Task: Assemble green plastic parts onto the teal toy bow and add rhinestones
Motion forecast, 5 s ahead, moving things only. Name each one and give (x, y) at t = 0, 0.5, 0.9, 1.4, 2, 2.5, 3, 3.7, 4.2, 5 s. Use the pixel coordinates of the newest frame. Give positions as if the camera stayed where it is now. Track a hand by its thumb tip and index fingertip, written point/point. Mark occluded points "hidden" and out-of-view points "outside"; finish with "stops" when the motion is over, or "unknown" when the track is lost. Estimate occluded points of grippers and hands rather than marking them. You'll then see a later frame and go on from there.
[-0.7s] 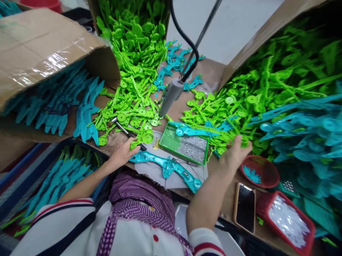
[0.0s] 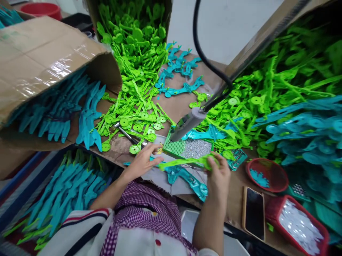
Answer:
long green bow limb: (190, 162) (209, 144) (223, 130) stops
green bow limb with disc: hidden hidden (134, 116) (131, 106) (114, 91) (116, 94) (116, 100) stops
left hand: (162, 157)/(163, 149) (136, 120)/(137, 119) (138, 119)/(141, 113) (134, 108)/(132, 102) (123, 99)/(122, 92) (126, 103)/(128, 98) (131, 108)/(129, 97) (134, 106)/(137, 108) (137, 119)/(141, 122) (150, 102)/(154, 98)

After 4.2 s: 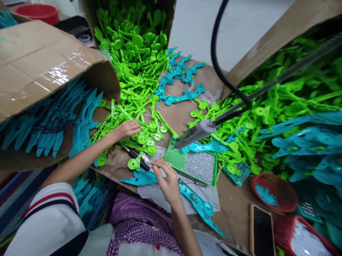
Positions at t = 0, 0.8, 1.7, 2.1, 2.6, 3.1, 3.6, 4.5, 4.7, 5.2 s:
green bow limb with round end: (135, 163) (135, 163) (135, 163) (135, 163) (138, 162) (134, 148) stops
left hand: (134, 130)/(139, 133) (149, 111)/(153, 107) (128, 118)/(127, 113) (135, 137)/(140, 126) (140, 126)/(144, 120) (138, 94)/(139, 88) (142, 85)/(143, 76) (145, 106)/(153, 100) (146, 115)/(145, 105) (71, 111)/(98, 116)
right hand: (155, 168)/(150, 166) (161, 169)/(157, 168) (157, 174)/(152, 172) (159, 173)/(155, 172) (142, 163)/(139, 158) (144, 146)/(141, 138) (149, 163)/(144, 158) (155, 169)/(149, 165) (150, 175)/(143, 171) (136, 169)/(130, 167)

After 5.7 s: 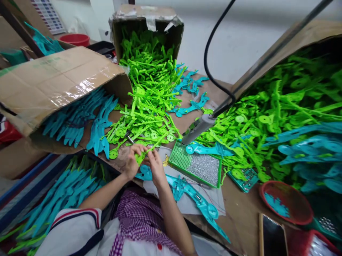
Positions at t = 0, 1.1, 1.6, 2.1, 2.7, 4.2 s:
green bow limb with round end: (141, 154) (115, 126) (143, 154) (161, 160) (175, 168) (138, 161)
left hand: (126, 153)/(138, 151) (121, 124)/(120, 119) (118, 171)/(121, 175) (144, 145)/(145, 134) (162, 132)/(162, 122) (135, 183)/(137, 184)
right hand: (147, 151)/(145, 147) (150, 162)/(145, 162) (174, 139)/(157, 135) (178, 158)/(177, 156) (194, 177)/(194, 174) (148, 169)/(149, 171)

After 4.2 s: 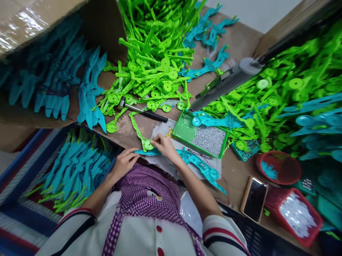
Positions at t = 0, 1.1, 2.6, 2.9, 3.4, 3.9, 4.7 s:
green bow limb with round end: (141, 135) (141, 126) (141, 126) (138, 142) (139, 142) (134, 133) (139, 142)
left hand: (138, 156)/(141, 157) (144, 148)/(143, 153) (124, 124)/(129, 119) (131, 127)/(136, 126) (133, 130)/(134, 127) stops
right hand: (151, 142)/(153, 144) (133, 143)/(132, 134) (135, 128)/(138, 130) (134, 128)/(136, 130) (135, 128)/(137, 130) (133, 135)/(131, 135) (140, 136)/(137, 138)

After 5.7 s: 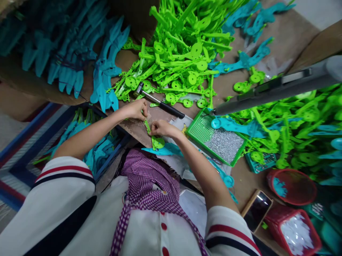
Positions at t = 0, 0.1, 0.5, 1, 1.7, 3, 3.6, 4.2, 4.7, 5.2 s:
green bow limb with round end: (151, 135) (151, 134) (151, 135) (151, 135) (152, 136) (151, 135) (151, 129) stops
teal toy bow body: (192, 158) (192, 158) (192, 158) (192, 158) (192, 158) (203, 162) (204, 163) (204, 164) (202, 163) (200, 164)
left hand: (144, 120)/(145, 115) (144, 120)/(145, 115) (144, 120)/(144, 116) (144, 120)/(144, 116) (150, 127)/(153, 123) unknown
right hand: (149, 134)/(153, 133) (150, 135)/(153, 133) (150, 135)/(153, 132) (154, 134)/(156, 133) (156, 143)/(156, 144) (167, 146)/(166, 148) (167, 154)/(164, 151) (174, 149)/(173, 152) (180, 149)/(179, 152) (182, 152)/(182, 155)

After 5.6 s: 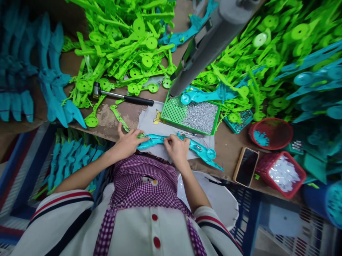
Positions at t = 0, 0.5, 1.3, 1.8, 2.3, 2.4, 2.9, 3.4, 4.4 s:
green bow limb with round end: (125, 124) (129, 128) (128, 130) (132, 132) (129, 128) stops
translucent white plastic insert: (153, 80) (153, 80) (153, 80) (158, 84) (132, 55) (121, 43) (119, 131) (97, 121) (116, 131)
left hand: (137, 140)/(150, 139) (121, 130)/(130, 123) (123, 112)/(127, 109) (155, 85)/(158, 86) unknown
right hand: (166, 137)/(166, 142) (140, 141)/(140, 133) (140, 108)/(138, 104) (152, 130)/(148, 129) (138, 137)/(133, 138) (136, 141)/(131, 142) (146, 136)/(143, 133) (135, 125)/(133, 124) (133, 124)/(132, 121)

